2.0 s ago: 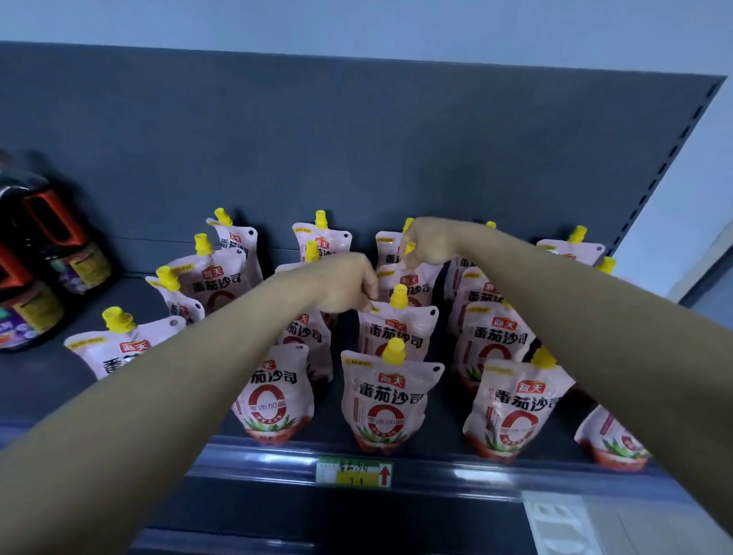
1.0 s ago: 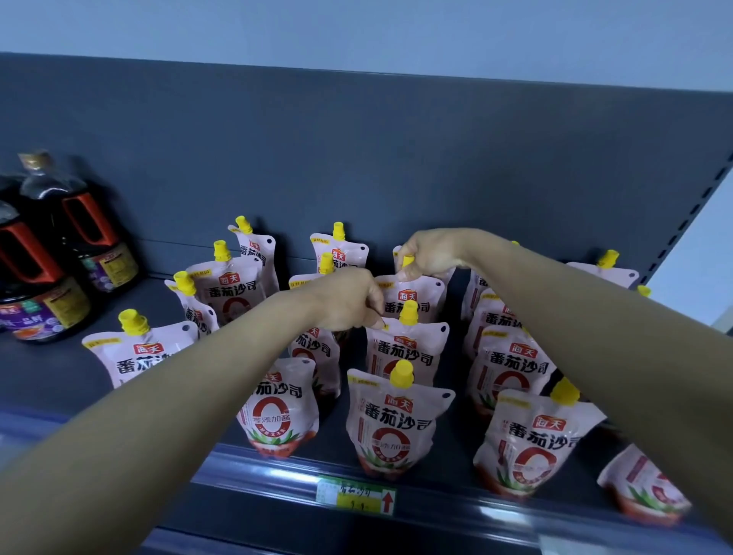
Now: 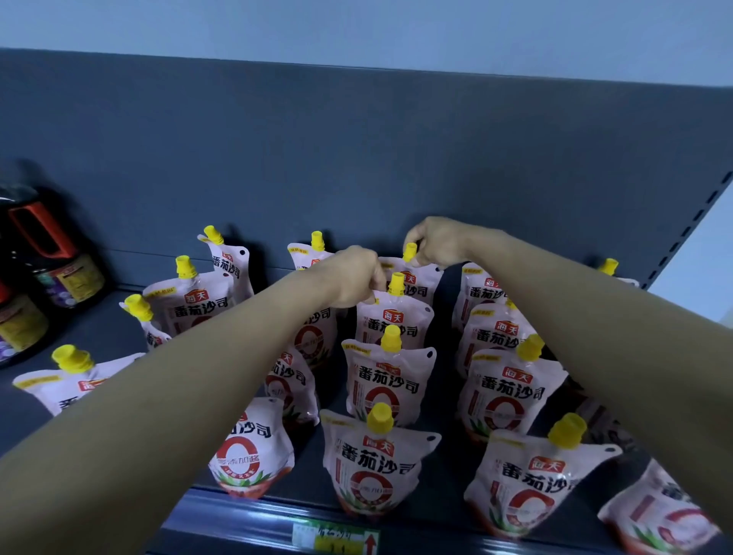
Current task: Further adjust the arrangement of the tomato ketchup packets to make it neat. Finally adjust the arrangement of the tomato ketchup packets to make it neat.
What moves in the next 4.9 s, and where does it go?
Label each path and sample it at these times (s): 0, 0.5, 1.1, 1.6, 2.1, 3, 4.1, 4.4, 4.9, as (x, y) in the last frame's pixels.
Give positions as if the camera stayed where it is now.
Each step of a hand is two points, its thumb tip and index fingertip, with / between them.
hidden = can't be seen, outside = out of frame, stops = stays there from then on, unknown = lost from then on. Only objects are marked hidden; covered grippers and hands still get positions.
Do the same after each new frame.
pink ketchup pouch with yellow cap: (250, 446) (250, 446) (250, 446) (239, 442) (231, 435) (224, 437) stops
pink ketchup pouch with yellow cap: (292, 381) (292, 381) (292, 381) (281, 357) (276, 357) (276, 356) (267, 358) stops
pink ketchup pouch with yellow cap: (316, 334) (316, 334) (316, 334) (316, 334) (316, 334) (306, 307) (282, 303) (294, 308) (294, 308)
pink ketchup pouch with yellow cap: (410, 280) (407, 278) (387, 277) stops
left hand: (366, 296)/(378, 299) (361, 279)/(378, 280) (302, 269)/(322, 268) (209, 424)/(203, 421) (208, 397)/(217, 393) (242, 347)/(243, 343) (239, 295)/(244, 298) (255, 282)/(260, 274) (260, 283)/(258, 286)
right hand: (410, 264)/(410, 263) (410, 265)/(406, 261) (335, 266)/(323, 257) (274, 352)/(291, 351) (260, 333)/(275, 344) (293, 296)/(300, 275) (314, 231)/(323, 227) (310, 249)/(321, 254) (294, 241)/(303, 250)

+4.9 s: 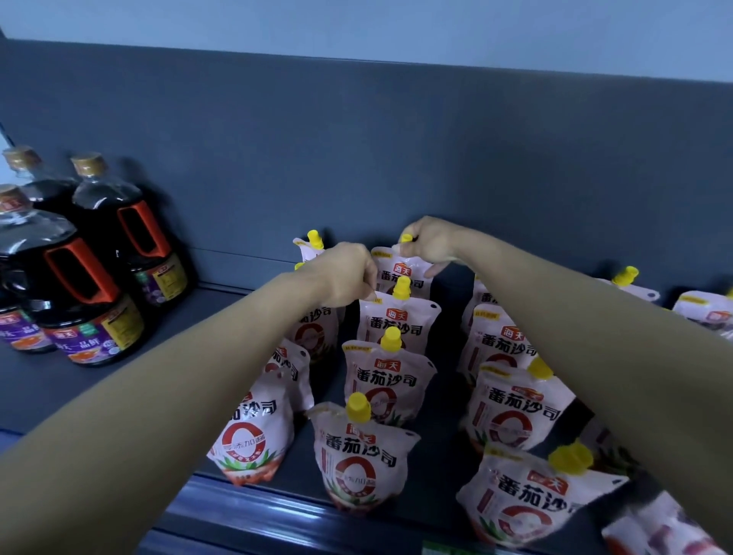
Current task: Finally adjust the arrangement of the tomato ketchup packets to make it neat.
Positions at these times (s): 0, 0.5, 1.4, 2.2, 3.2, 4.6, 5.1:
pink ketchup pouch with yellow cap: (250, 433) (250, 433) (245, 424) (230, 427) stops
pink ketchup pouch with yellow cap: (290, 368) (290, 368) (243, 362) (256, 345) (262, 346) stops
pink ketchup pouch with yellow cap: (315, 330) (315, 330) hidden (306, 303) (289, 296) (291, 289) (291, 289)
pink ketchup pouch with yellow cap: (309, 251) (309, 251) (309, 251) (309, 251) (326, 262) (297, 257) (301, 255)
left hand: (373, 293)/(370, 296) (327, 264)/(325, 259) (211, 392)/(222, 396) (240, 331)/(238, 327) (249, 282)/(254, 267) (233, 267)/(227, 268) (229, 318)/(239, 326)
right hand: (396, 248)/(400, 257) (360, 224)/(373, 228) (266, 334)/(248, 340) (297, 291)/(309, 281) (309, 226)/(327, 222) (276, 234)/(277, 243) (249, 328)/(258, 319)

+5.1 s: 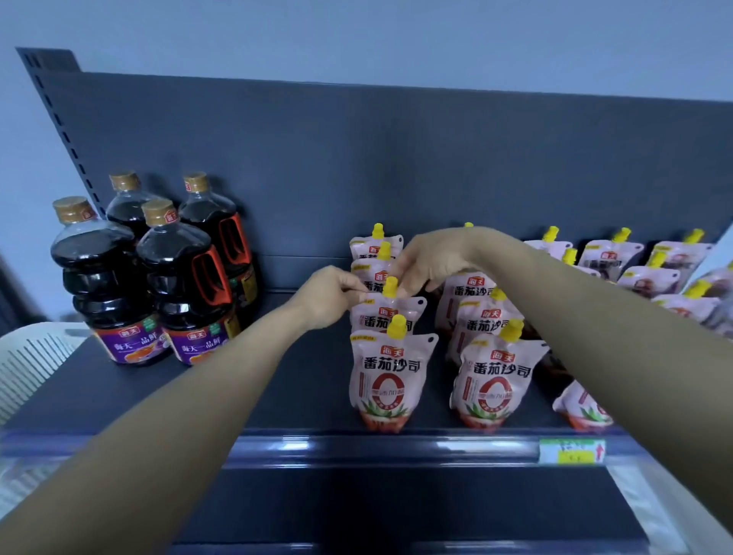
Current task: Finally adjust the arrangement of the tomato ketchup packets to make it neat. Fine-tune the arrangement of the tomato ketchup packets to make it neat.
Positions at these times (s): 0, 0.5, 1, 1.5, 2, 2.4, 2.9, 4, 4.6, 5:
pink ketchup pouch with yellow cap: (388, 378) (388, 378) (389, 379) (386, 380) (415, 377) stops
pink ketchup pouch with yellow cap: (486, 320) (486, 320) (486, 320) (486, 320) (486, 320) (486, 320) (486, 320) (495, 313) (505, 314) (505, 314)
pink ketchup pouch with yellow cap: (472, 288) (472, 288) (472, 288) (472, 288) (472, 288) (472, 288) (472, 288) (472, 288) (483, 282) (489, 283)
left hand: (365, 295)/(371, 301) (356, 291)/(361, 300) (381, 346)/(376, 345) (365, 351)/(363, 360) (446, 303)/(451, 287) (496, 349)/(494, 346) (486, 355)/(484, 359) (458, 300)/(461, 294) (458, 278)/(471, 279) (443, 261)/(452, 268)
right hand: (397, 296)/(390, 292) (382, 289)/(388, 290) (415, 339)/(407, 335) (410, 339)/(411, 345) (519, 292)/(502, 295) (551, 335)/(527, 332) (526, 349)/(531, 359) (518, 300)/(516, 301) (530, 265)/(511, 270) (509, 263)/(502, 265)

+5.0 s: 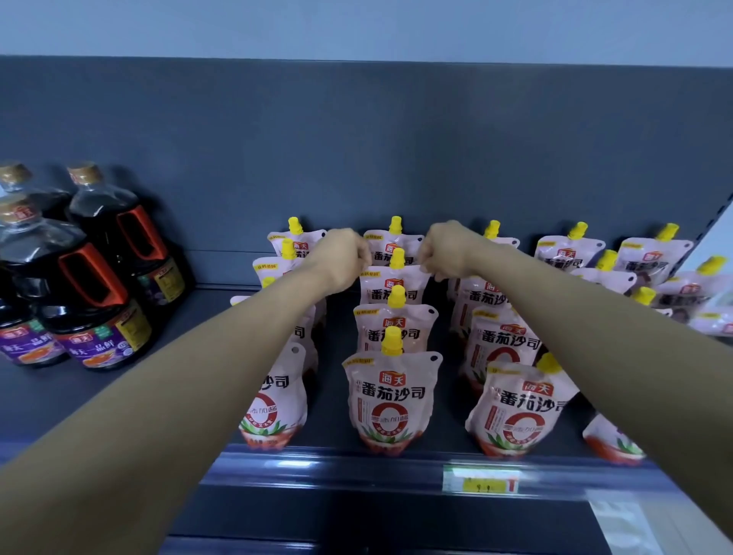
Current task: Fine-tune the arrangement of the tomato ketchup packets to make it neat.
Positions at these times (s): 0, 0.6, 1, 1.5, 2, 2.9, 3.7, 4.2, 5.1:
pink ketchup pouch with yellow cap: (483, 298) (483, 298) (483, 298) (483, 298) (483, 298) (500, 287) (518, 283) stops
pink ketchup pouch with yellow cap: (498, 245) (498, 245) (498, 245) (498, 245) (498, 245) (498, 245) (489, 253) (512, 254) (512, 254)
pink ketchup pouch with yellow cap: hidden (605, 342) (605, 342) (605, 342) (605, 342) (605, 342) (605, 342) (605, 342) (633, 333)
left hand: (353, 260)/(364, 268) (430, 240)/(439, 240) (521, 381)/(507, 382) (522, 377)/(506, 388) (476, 308)/(478, 312) (454, 261)/(462, 272) (451, 236)/(460, 240) (566, 234)/(568, 230) (655, 333)/(646, 346)
right hand: (428, 263)/(426, 265) (481, 267)/(472, 265) (556, 318)/(547, 306) (558, 304)/(547, 293) (547, 313)/(570, 331) (521, 271)/(522, 268) (521, 241)/(524, 249) (597, 236)/(583, 233) (712, 333)/(684, 331)

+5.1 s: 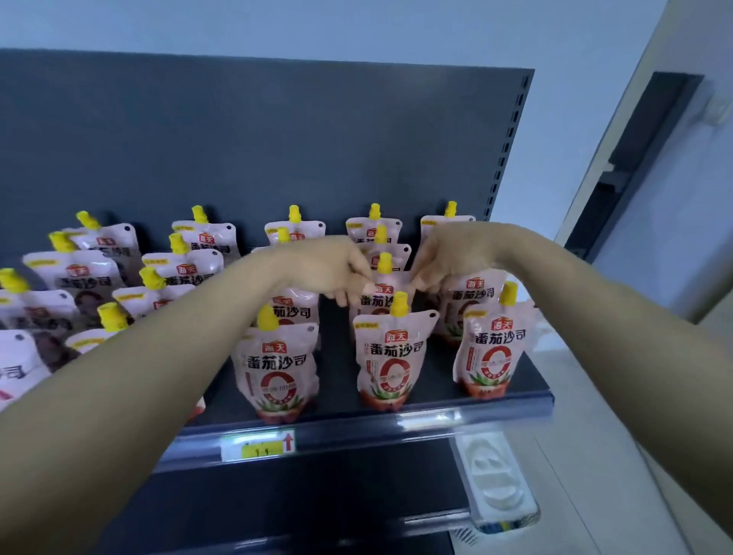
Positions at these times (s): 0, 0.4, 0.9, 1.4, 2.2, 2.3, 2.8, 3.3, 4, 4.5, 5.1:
left hand: (369, 288)/(368, 300) (347, 277)/(349, 286) (350, 270)/(360, 271) (482, 313)/(477, 310) (446, 267)/(445, 262) (445, 268)/(444, 268) (421, 233)/(427, 233) (366, 242)/(365, 231) (382, 221)/(387, 216) (301, 252)/(304, 241) (266, 341)/(275, 338)
right hand: (417, 283)/(410, 286) (407, 277)/(425, 281) (416, 269)/(423, 279) (527, 319)/(526, 317) (511, 271)/(509, 276) (510, 273)/(512, 281) (488, 241)/(497, 251) (474, 248)/(486, 256) (466, 200)/(465, 206) (391, 308)/(392, 300) (382, 312)/(383, 316)

